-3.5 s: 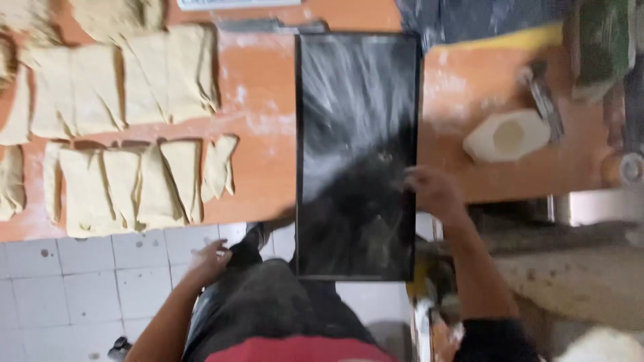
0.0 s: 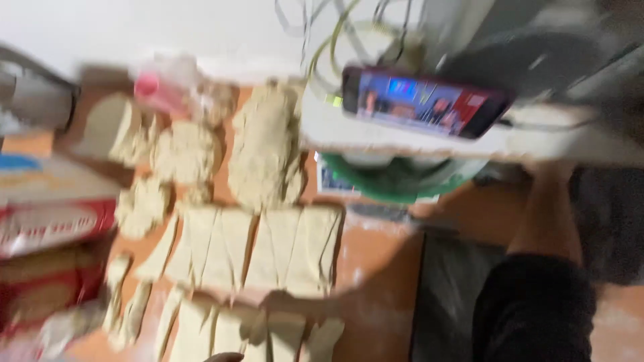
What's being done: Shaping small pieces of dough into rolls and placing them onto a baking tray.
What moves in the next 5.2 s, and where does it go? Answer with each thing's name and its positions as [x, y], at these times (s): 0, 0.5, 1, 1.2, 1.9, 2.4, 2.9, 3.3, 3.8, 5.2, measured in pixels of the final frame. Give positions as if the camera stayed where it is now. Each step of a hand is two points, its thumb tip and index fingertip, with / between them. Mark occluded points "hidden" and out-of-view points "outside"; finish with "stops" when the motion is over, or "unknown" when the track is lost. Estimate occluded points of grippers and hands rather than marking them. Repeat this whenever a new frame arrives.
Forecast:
small round kitchen scale: hidden [500, 238] [348, 338] [352, 294] [371, 285] stops
dough triangle: [272, 350] [272, 350] [272, 350] [272, 350] [272, 350] [272, 350] [272, 350] [272, 350] [272, 350] [291, 319]
right hand: [493, 148]/[507, 136] [516, 240]/[548, 229] [355, 322]/[367, 300] [355, 285]/[366, 269] [356, 348]/[374, 334] [338, 353]/[352, 330] [328, 352]/[343, 326] [328, 361]/[359, 338] [338, 350]/[368, 332] [266, 360]/[271, 347]

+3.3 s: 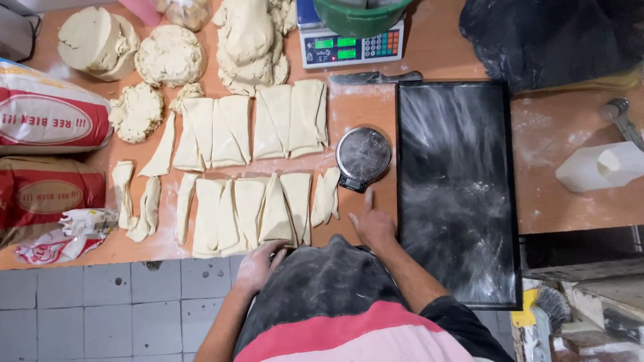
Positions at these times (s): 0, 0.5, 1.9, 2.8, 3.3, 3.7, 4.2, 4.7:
dough triangle: [297, 203] [297, 203] [305, 194] [321, 230] [299, 242] [293, 214] [375, 155] [358, 145]
left hand: [284, 255]/[283, 246] [275, 252]/[276, 243] [274, 260]/[272, 259] [316, 233]/[316, 233] [298, 220]/[291, 231] [271, 171]/[265, 183] [358, 127]/[348, 128] [330, 186]/[320, 182]
right hand: [347, 217]/[368, 188] [353, 208]/[374, 184] [292, 230]/[294, 220] [318, 251]/[316, 226] [285, 247]/[290, 238] [316, 236]/[315, 238] [414, 165]/[418, 172] [389, 157]/[395, 157]

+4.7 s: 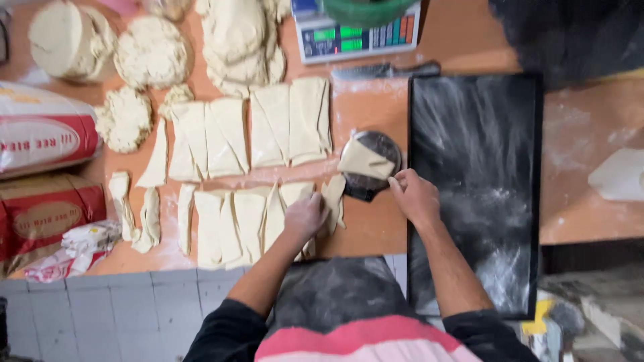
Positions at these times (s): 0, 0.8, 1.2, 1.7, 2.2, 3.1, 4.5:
small dough scrap: hidden [306, 230] [308, 237] [308, 248] [304, 245] [335, 244] [352, 231]
left hand: [327, 207]/[317, 202] [279, 247]/[275, 219] [289, 250]/[294, 251] [302, 255]/[303, 256] [297, 249]/[300, 240] [324, 245]/[327, 245] [347, 175]/[351, 163]
right hand: [390, 182]/[398, 180] [298, 248]/[303, 243] [297, 258]/[298, 238] [314, 231]/[314, 224] [335, 220]/[336, 207] [325, 254]/[324, 245] [374, 205]/[376, 198]

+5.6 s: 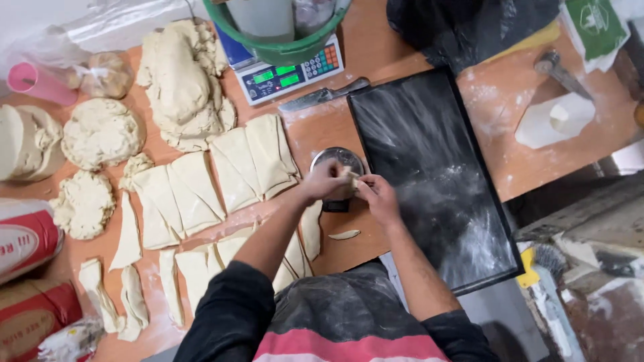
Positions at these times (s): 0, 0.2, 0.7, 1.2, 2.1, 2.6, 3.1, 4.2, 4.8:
dough triangle: [348, 180] [368, 175] [387, 114] [386, 103] [363, 119] stops
dough triangle: hidden hidden hidden hidden [270, 257] [270, 257] [270, 265] [277, 270] [305, 254]
left hand: [343, 177]/[335, 177] [357, 148]/[364, 167] [385, 96]/[388, 85] [365, 106]/[363, 98] [249, 286]/[246, 278] [262, 291]/[261, 287] [282, 303]/[278, 291] [271, 279]/[266, 272] [290, 228]/[286, 225]
right hand: [363, 183]/[363, 179] [370, 169]/[374, 165] [396, 116]/[400, 108] [396, 112]/[400, 105] [286, 270]/[280, 259] [280, 285]/[281, 278] [278, 276]/[280, 270] [280, 282]/[276, 270] [304, 258]/[303, 257]

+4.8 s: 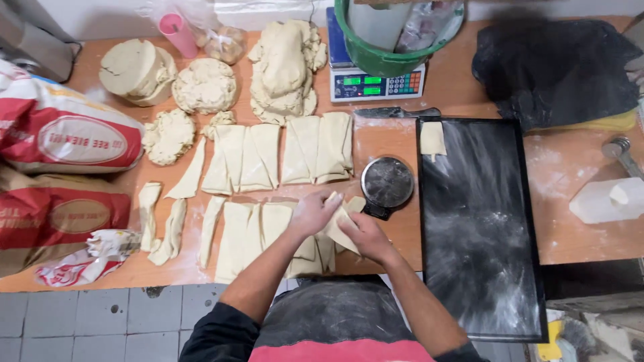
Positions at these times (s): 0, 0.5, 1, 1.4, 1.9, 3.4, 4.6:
dough triangle: [340, 223] [390, 191] [383, 176] stops
small dough scrap: [380, 232] [380, 232] [380, 232] [372, 236] [351, 247] [370, 251] hidden
left hand: [338, 191]/[333, 191] [371, 162]/[359, 165] [370, 173]/[367, 163] [345, 196]/[341, 188] [348, 247]/[349, 238] [367, 246]/[366, 253] [332, 250]/[332, 248]
right hand: [343, 220]/[340, 222] [439, 208]/[437, 214] [400, 180]/[406, 186] [383, 237]/[386, 227] [355, 242]/[354, 234] [375, 248]/[374, 238] [364, 272]/[363, 265]

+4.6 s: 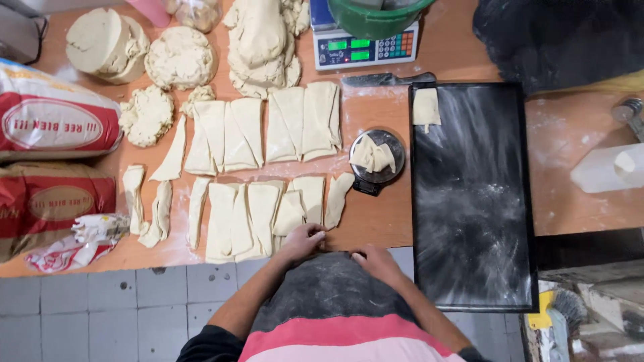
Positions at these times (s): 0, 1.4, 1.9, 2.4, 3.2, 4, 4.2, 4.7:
dough triangle: [370, 155] [359, 158] [364, 162] [363, 156] [377, 169] [404, 166] [421, 161] [435, 119]
left hand: [323, 235]/[323, 232] [352, 194]/[347, 187] [357, 170]/[361, 161] [358, 164]/[360, 158] [362, 160]/[365, 146] [409, 162]/[405, 152] [427, 142]/[419, 142] [436, 110]/[444, 94]
right hand: [355, 255]/[354, 248] [375, 164]/[374, 148] [374, 172]/[378, 164] [368, 170]/[368, 161] [390, 191]/[400, 170] [424, 174]/[412, 170] [429, 158]/[422, 153] [436, 130]/[444, 127]

